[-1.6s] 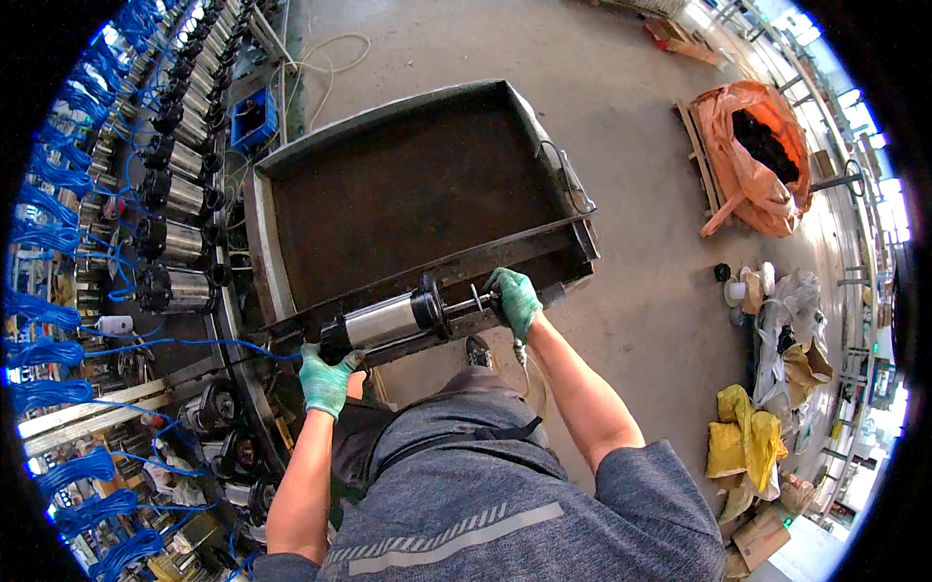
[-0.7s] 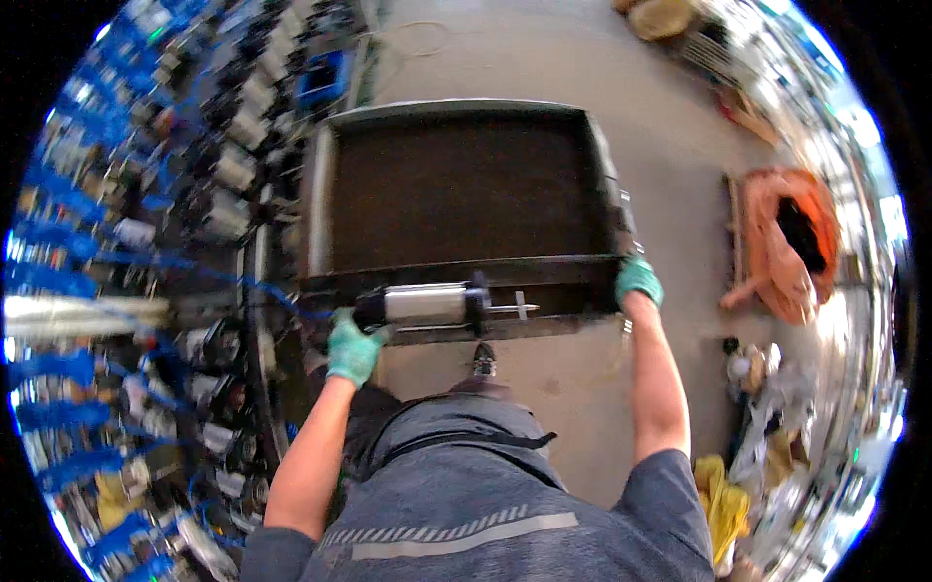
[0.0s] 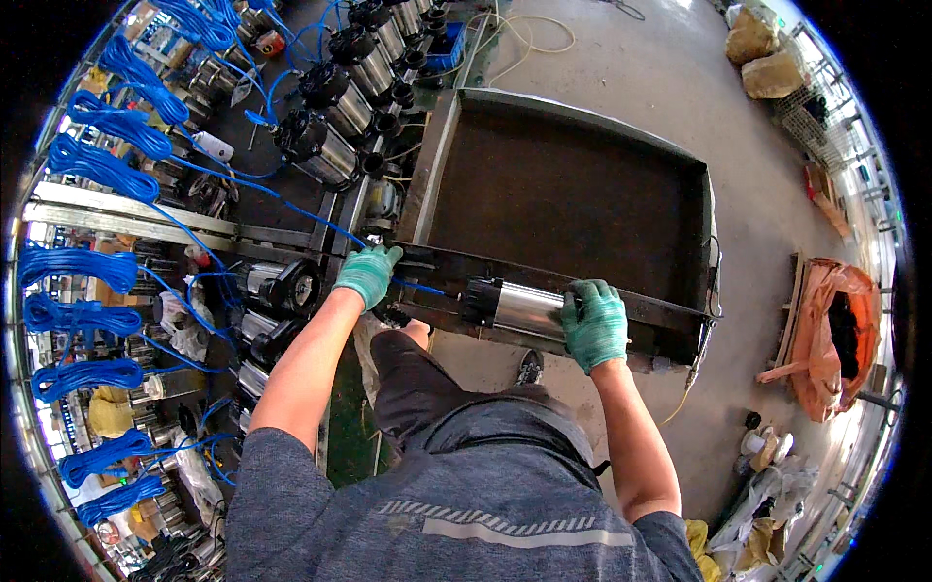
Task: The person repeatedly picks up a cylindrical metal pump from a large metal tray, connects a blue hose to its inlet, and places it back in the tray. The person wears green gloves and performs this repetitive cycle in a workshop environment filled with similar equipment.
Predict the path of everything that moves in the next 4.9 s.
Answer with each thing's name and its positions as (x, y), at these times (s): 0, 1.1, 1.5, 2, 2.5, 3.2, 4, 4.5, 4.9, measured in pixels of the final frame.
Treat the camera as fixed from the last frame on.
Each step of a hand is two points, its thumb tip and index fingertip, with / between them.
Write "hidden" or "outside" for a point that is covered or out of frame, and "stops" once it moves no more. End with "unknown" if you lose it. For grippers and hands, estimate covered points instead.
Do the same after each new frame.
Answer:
metal T-handle test fitting: (409, 253) (436, 293) (436, 293) (436, 291) (437, 293) (442, 292) (457, 284) stops
left hand: (389, 268)/(393, 255) (417, 275)/(419, 289) (419, 294)/(430, 288) (420, 295)/(428, 274) (423, 306)/(426, 287) (425, 280)/(438, 279) (438, 283)/(443, 265) (443, 271)/(442, 284) (435, 302)/(428, 281)

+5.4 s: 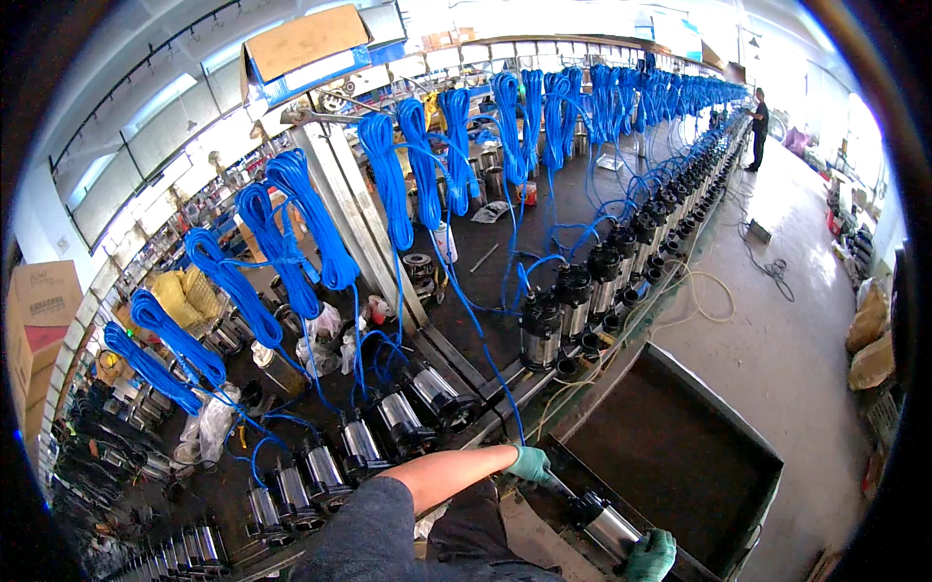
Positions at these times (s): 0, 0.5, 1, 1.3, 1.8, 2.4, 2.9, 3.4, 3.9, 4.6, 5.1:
metal air nozzle on yellow hose: outside outside outside outside outside outside (619, 545) (506, 471) (513, 475) (510, 476) (526, 476)
metal T-handle test fitting: (559, 485) (557, 482) (559, 483) (554, 484) (535, 471) (554, 476) (554, 476) (559, 478) (552, 481) (553, 481) (568, 476)
left hand: (555, 487)/(542, 481) (547, 483)/(552, 472) (549, 482)/(548, 472) (559, 470)/(548, 479) (533, 454)/(539, 452) (565, 483)/(569, 469) (636, 522)/(640, 517) (521, 429)/(519, 445) (541, 445)/(535, 460) (542, 452)/(535, 463) (536, 441)/(537, 448)
right hand: (643, 535)/(646, 538) (644, 536)/(648, 536) (643, 536)/(644, 537) (638, 536)/(640, 538) (644, 535)/(653, 528) outside (583, 571)/(597, 559) (647, 536)/(651, 531) (645, 535)/(647, 532) stops

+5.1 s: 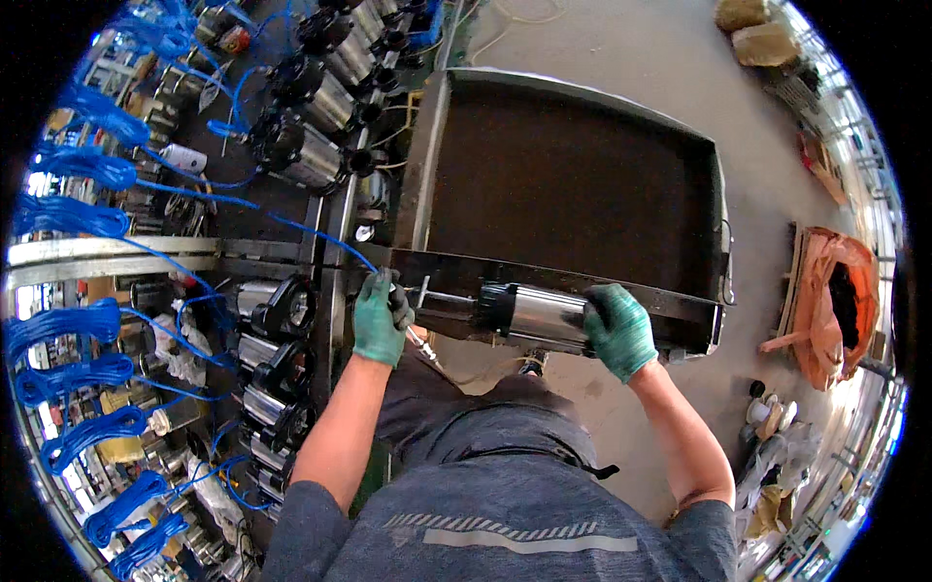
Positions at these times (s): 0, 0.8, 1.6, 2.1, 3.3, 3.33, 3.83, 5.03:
steel and black cylindrical pump with blue cable: (545, 316) (572, 321) (546, 315) (629, 264) (558, 207) stops
metal air nozzle on yellow hose: (403, 317) (714, 355) (720, 321) stops
metal T-handle test fitting: (440, 295) (463, 303) (438, 298) (512, 216) (491, 196) stops
left hand: (384, 271)/(392, 276) (538, 311)/(543, 308) (373, 289)/(373, 272) (395, 285)/(385, 271) (456, 226)/(449, 229) (455, 226)/(449, 229) stops
right hand: (588, 310)/(590, 297) (707, 372)/(713, 371) (594, 328)/(597, 316) (697, 272)/(696, 265) (599, 214)/(602, 200) (605, 216)/(608, 202) (683, 258)/(683, 263) (676, 255)/(679, 267)

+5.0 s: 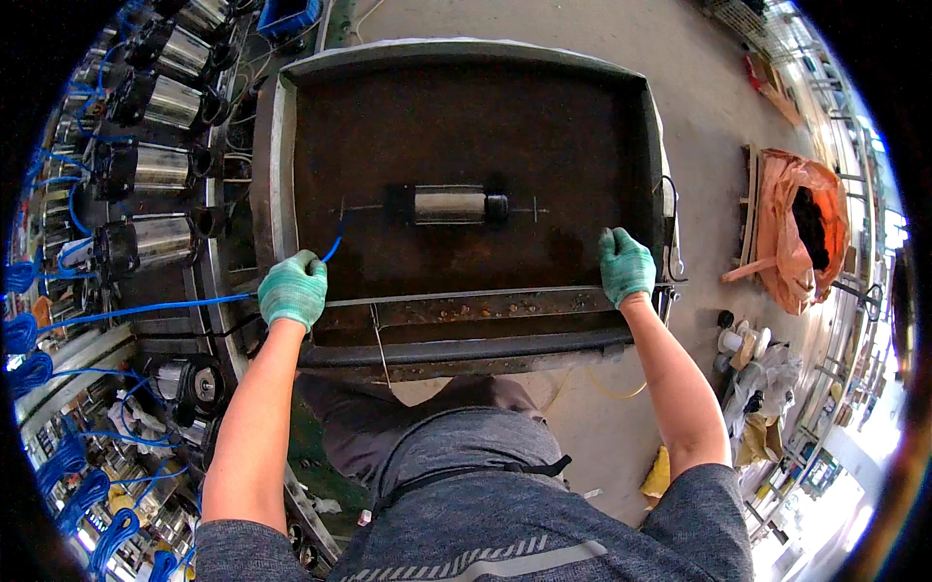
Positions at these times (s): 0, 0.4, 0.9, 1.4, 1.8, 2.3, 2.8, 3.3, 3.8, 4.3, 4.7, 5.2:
steel and black cylindrical pump with blue cable: (447, 205) (447, 205) (447, 205) (447, 205) (447, 205) (447, 205) (447, 205) (447, 205) (472, 202) (469, 207) (458, 215) (449, 219)
metal T-handle test fitting: (530, 210) (530, 210) (530, 210) (530, 210) (530, 210) (530, 210) (530, 210) (530, 210) (535, 212) (526, 217) (514, 237) (506, 244)
right hand: (605, 231)/(611, 242) (605, 231)/(610, 242) (606, 231)/(610, 243) (605, 231)/(611, 244) (604, 232)/(609, 244) (602, 231)/(607, 242) (602, 230)/(606, 240) (599, 229)/(602, 241) (596, 227)/(594, 238) stops

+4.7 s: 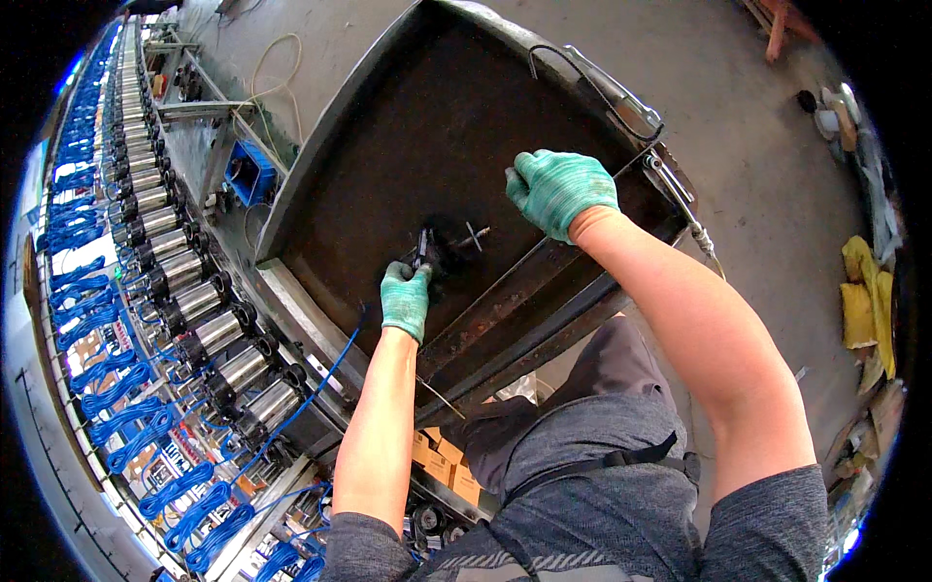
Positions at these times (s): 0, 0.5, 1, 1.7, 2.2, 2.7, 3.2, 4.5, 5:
steel and black cylindrical pump with blue cable: (430, 252) (426, 260) (425, 261) (425, 259) (410, 282) (359, 387) (440, 404) (458, 390) (458, 390)
metal T-handle test fitting: (470, 239) (470, 250) (472, 249) (471, 247) (450, 273) (423, 355) (535, 330) (555, 292) (562, 299)
metal T-handle test fitting: hidden hidden hidden hidden hidden hidden (392, 421) (430, 354) (426, 365)
left hand: (430, 263)/(419, 274) (431, 278)/(419, 288) (432, 276)/(420, 286) (428, 272)/(418, 283) (397, 296)/(387, 307) (383, 386)/(365, 410) (510, 391)/(482, 399) (399, 376)/(411, 380) (412, 404)/(404, 390)
right hand: (513, 175)/(531, 178) (514, 172)/(535, 179) (515, 172)/(533, 176) (514, 172)/(533, 175) (513, 174)/(531, 170) (453, 342)/(441, 326) (541, 322)/(527, 322) (573, 286)/(570, 277) (556, 284)/(566, 295)

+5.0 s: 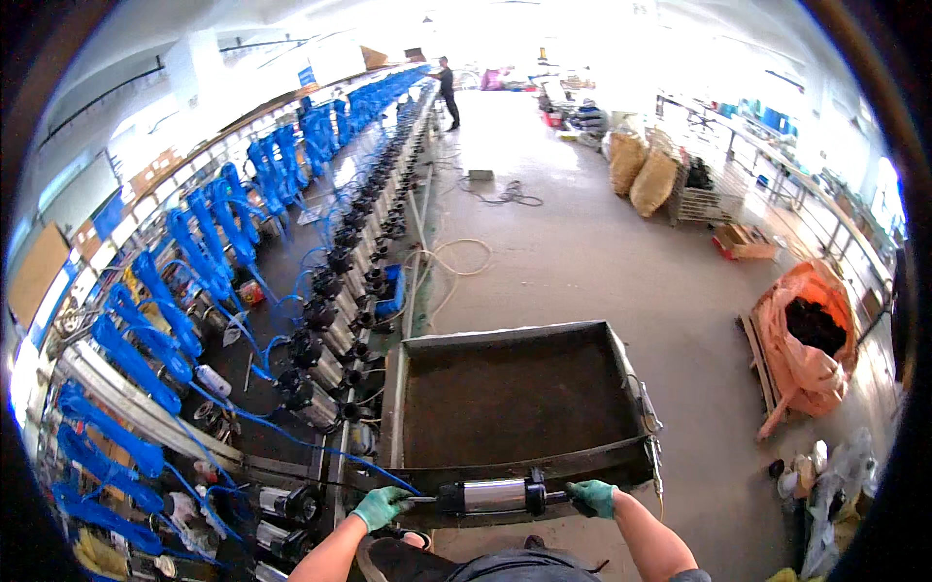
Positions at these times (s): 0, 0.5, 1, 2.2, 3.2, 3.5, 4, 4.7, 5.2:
steel and black cylindrical pump with blue cable: (492, 496) (492, 496) (492, 496) (492, 496) (492, 496) (492, 496) (489, 494) (574, 475) (574, 477)
metal T-handle test fitting: (418, 499) (412, 501) (411, 501) (397, 477) (390, 482) (385, 481) (388, 481) hidden hidden
left hand: (408, 504)/(407, 494) (396, 500)/(398, 490) (405, 501)/(403, 494) (381, 482)/(380, 475) (378, 483)/(374, 472) (368, 490)/(356, 484) (400, 512)/(389, 512) (476, 504)/(466, 500) (487, 513)/(481, 507)
right hand: (563, 486)/(561, 498) (562, 490)/(553, 487) (564, 506)/(558, 499) (565, 487)/(560, 485) (564, 485)/(562, 478) (566, 484)/(562, 477) (569, 497)/(564, 492) (640, 473)/(651, 468) (593, 475)/(598, 470)

